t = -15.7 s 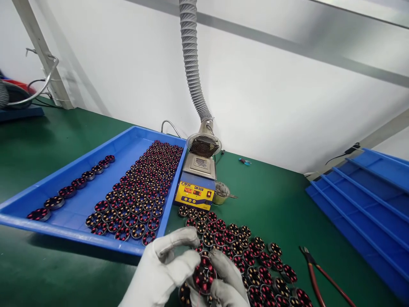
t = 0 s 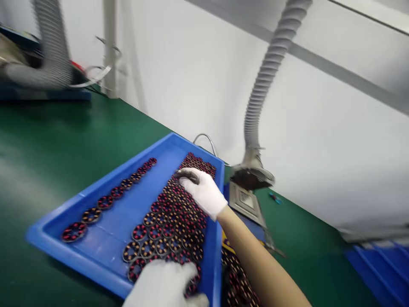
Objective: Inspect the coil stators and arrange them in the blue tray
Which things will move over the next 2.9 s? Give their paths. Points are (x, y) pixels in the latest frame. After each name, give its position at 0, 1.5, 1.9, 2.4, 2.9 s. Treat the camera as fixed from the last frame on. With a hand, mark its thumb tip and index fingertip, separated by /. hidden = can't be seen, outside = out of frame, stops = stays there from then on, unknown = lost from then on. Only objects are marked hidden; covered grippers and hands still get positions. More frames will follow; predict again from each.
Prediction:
left hand: (192, 293)/(192, 283) outside outside outside outside
right hand: (180, 180)/(175, 173) outside outside outside outside

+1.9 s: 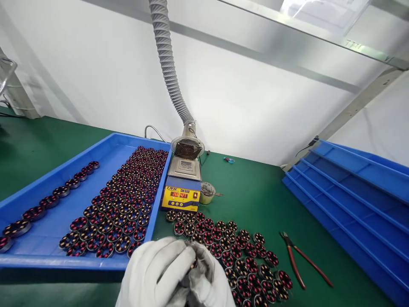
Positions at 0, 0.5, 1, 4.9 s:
red and copper coil stator: (193, 269) (195, 260) (195, 261) (201, 209)
left hand: (183, 281)/(187, 253) (180, 262)/(183, 242) (173, 252)/(180, 239) (156, 243)/(154, 226)
right hand: (192, 270)/(189, 245) (203, 258)/(191, 244) (202, 258)/(186, 246) (195, 212)/(202, 201)

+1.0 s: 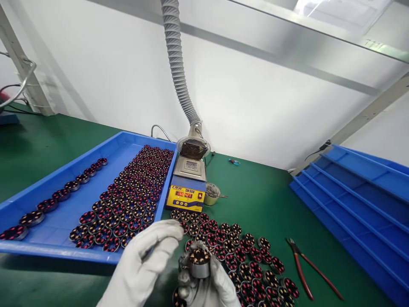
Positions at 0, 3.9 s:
red and copper coil stator: (200, 261) (206, 209)
left hand: (178, 250)/(186, 238) (161, 241)/(159, 223)
right hand: (207, 258)/(191, 245) (200, 212)/(208, 201)

